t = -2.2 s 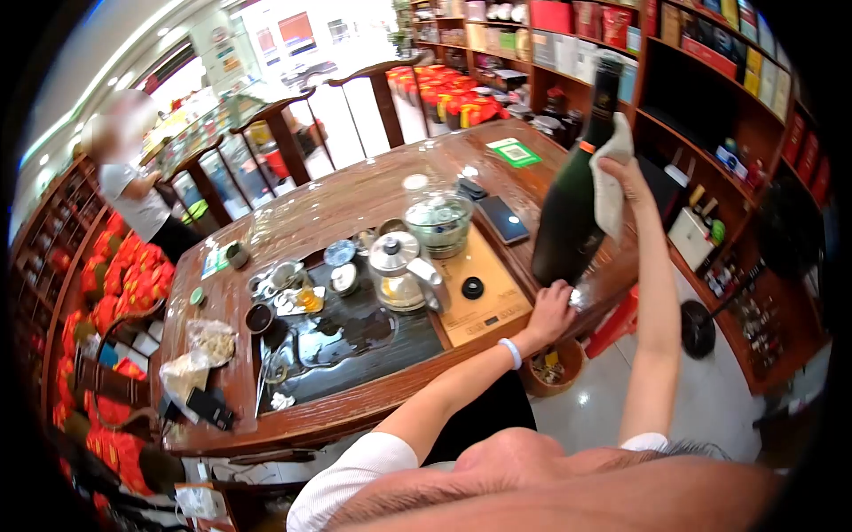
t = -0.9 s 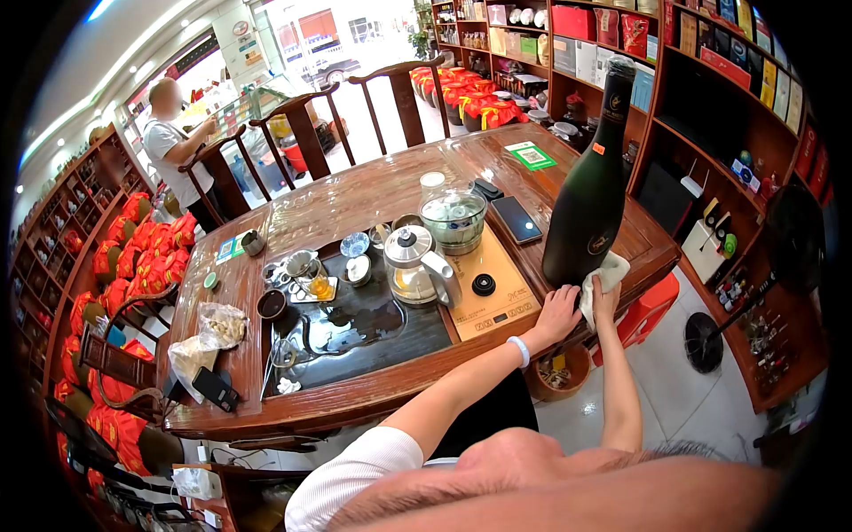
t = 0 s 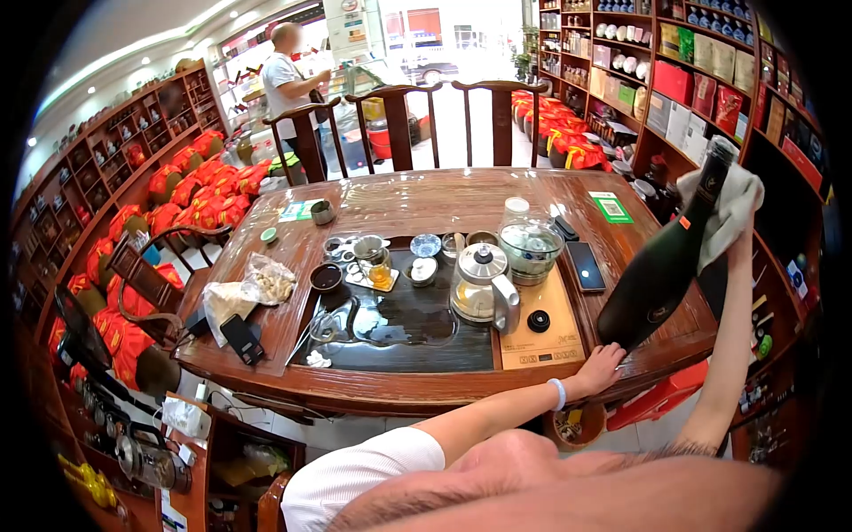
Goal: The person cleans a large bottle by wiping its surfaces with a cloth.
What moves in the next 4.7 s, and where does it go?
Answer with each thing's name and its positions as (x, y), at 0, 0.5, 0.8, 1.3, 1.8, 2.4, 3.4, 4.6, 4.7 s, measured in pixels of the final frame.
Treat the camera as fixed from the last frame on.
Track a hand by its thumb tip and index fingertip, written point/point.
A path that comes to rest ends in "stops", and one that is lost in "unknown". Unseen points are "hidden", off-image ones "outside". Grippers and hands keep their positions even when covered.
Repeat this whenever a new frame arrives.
white cloth: (729, 206) (694, 284) (657, 334) (654, 340) stops
right hand: (742, 185)/(715, 180) (691, 235)/(674, 232) (673, 300)/(661, 292) (659, 327)/(652, 322) (655, 333)/(650, 331) (661, 333)/(644, 337) stops

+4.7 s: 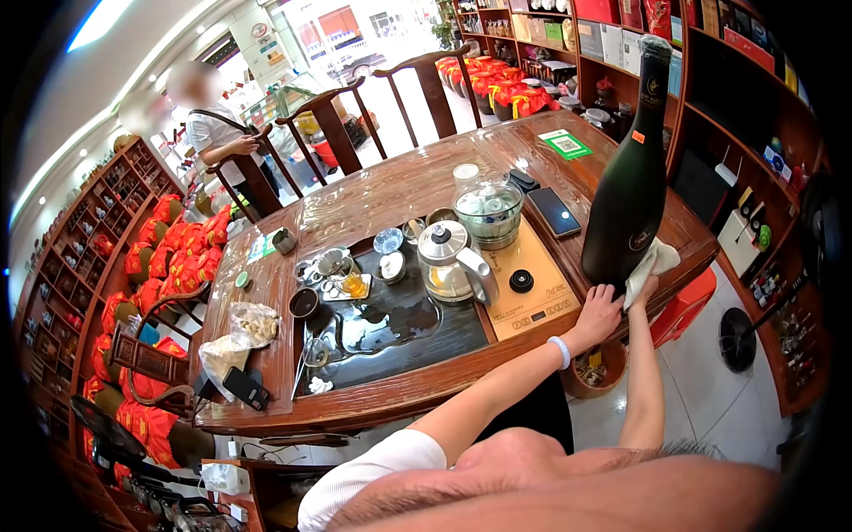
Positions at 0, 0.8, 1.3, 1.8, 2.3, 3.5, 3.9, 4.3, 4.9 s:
left hand: (616, 312)/(622, 295) (640, 360)/(652, 356) (658, 434)/(745, 476) (654, 485)/(655, 483) (656, 371)/(653, 364) (633, 417)/(638, 431) (645, 404)/(645, 416) (644, 374)/(643, 386) (662, 428)/(666, 422)

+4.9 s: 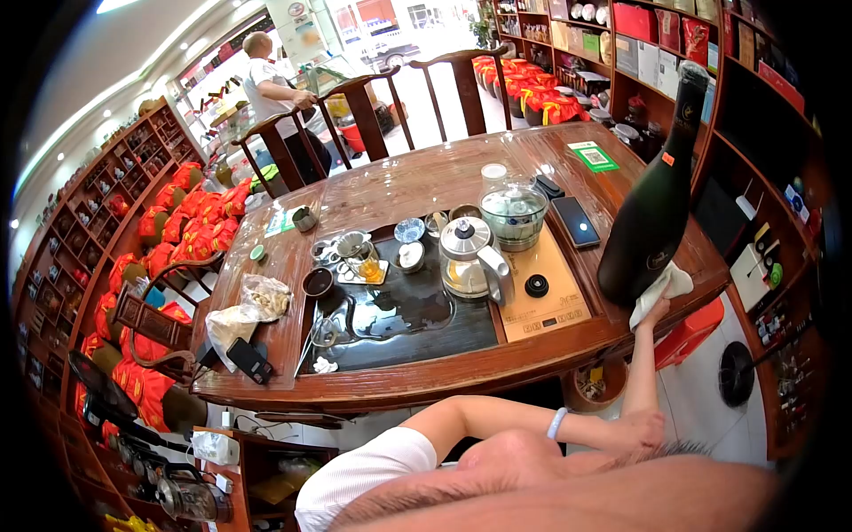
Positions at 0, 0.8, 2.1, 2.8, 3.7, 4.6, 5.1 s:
left hand: (657, 446)/(661, 442) (658, 408)/(652, 398) (646, 374)/(655, 368) (645, 375)/(656, 366) unknown

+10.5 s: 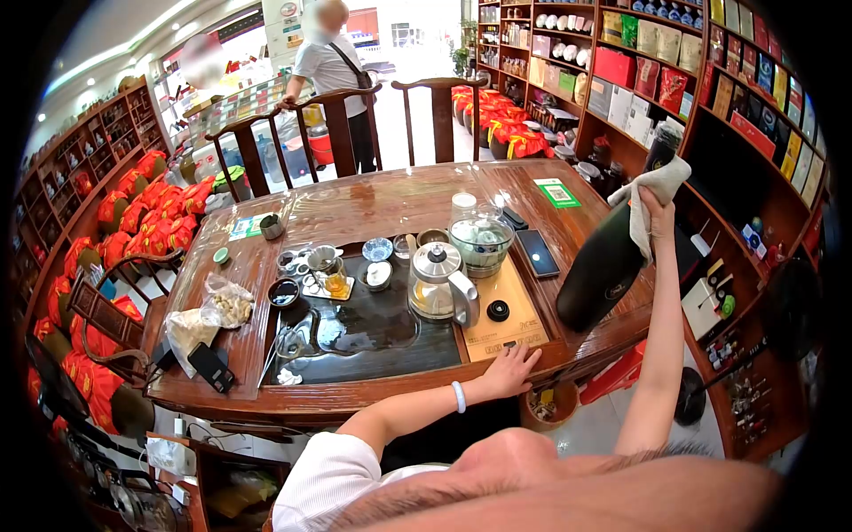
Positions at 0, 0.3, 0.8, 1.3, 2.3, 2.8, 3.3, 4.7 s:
white cloth: (650, 194) (649, 199) (644, 221) (593, 319) stops
right hand: (641, 187)/(639, 187) (637, 196)/(638, 193) (631, 218)/(643, 204) (579, 311)/(603, 304) (573, 321)/(606, 305) (571, 324)/(603, 309) stops

